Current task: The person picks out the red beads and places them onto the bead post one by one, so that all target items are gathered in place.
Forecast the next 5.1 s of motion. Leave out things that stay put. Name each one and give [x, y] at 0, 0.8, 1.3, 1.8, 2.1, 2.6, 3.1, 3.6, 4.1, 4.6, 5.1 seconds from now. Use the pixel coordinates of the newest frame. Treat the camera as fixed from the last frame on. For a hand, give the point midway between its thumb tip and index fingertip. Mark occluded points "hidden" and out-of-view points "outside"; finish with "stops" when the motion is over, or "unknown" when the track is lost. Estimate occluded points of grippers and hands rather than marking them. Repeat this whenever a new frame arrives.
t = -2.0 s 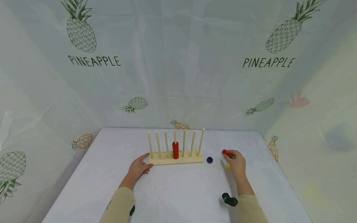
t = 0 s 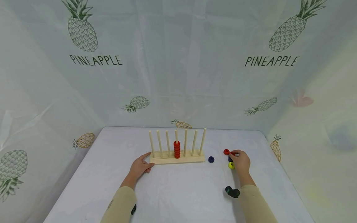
red bead: [234, 154] [234, 153] [233, 151] [230, 150] [227, 149] [222, 148] [216, 146] [208, 144] [202, 141] [195, 137] [190, 133]
right hand: [234, 156] [234, 155] [233, 152] [230, 151] [228, 150] [223, 148] [216, 147] [209, 145] [202, 142] [196, 138] [190, 134]

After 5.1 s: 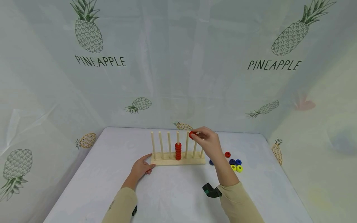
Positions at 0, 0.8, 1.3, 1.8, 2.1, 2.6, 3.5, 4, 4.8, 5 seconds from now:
red bead: [192, 134] [185, 130] [181, 130] [180, 129] [179, 129] [178, 129] [178, 132] stops
right hand: [192, 135] [183, 131] [179, 130] [179, 130] [178, 130] [178, 131] [178, 135] stops

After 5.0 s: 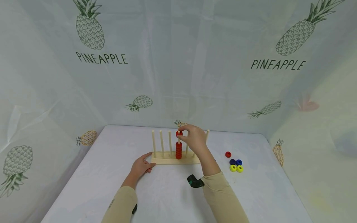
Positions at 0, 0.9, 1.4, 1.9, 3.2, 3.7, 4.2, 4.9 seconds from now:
red bead: [179, 133] [179, 141] stops
right hand: [178, 135] [180, 136] [183, 137] [192, 143] [215, 150] [220, 152] [225, 153] [229, 156]

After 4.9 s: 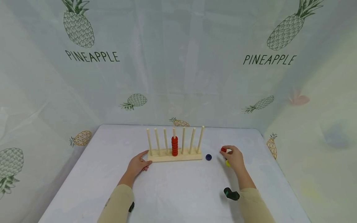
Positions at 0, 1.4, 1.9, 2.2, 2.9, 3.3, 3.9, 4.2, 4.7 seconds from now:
red bead: [224, 149] [224, 149] [224, 149] [223, 149] [223, 150] [223, 151] [223, 152] [222, 154] [217, 157]
right hand: [224, 152] [224, 152] [225, 151] [226, 152] [225, 152] [225, 153] [224, 154] [223, 155] [218, 159]

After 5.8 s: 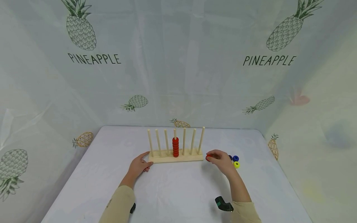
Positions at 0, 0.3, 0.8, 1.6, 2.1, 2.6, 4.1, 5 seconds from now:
red bead: [209, 158] [205, 157] [200, 153] [191, 144] [188, 135] [184, 130] [176, 127] [175, 128]
right hand: [209, 158] [204, 157] [197, 155] [189, 146] [185, 137] [181, 131] [175, 127] [174, 128]

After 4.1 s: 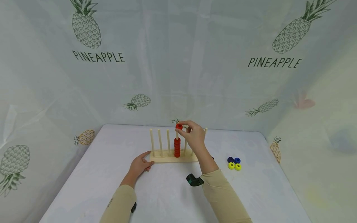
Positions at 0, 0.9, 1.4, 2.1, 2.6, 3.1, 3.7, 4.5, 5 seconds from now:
red bead: [179, 127] [178, 128] [178, 128] [177, 129] [177, 130] [177, 131] [178, 137] stops
right hand: [178, 127] [177, 128] [176, 129] [176, 130] [175, 131] [176, 132] [176, 134] [180, 140] unknown

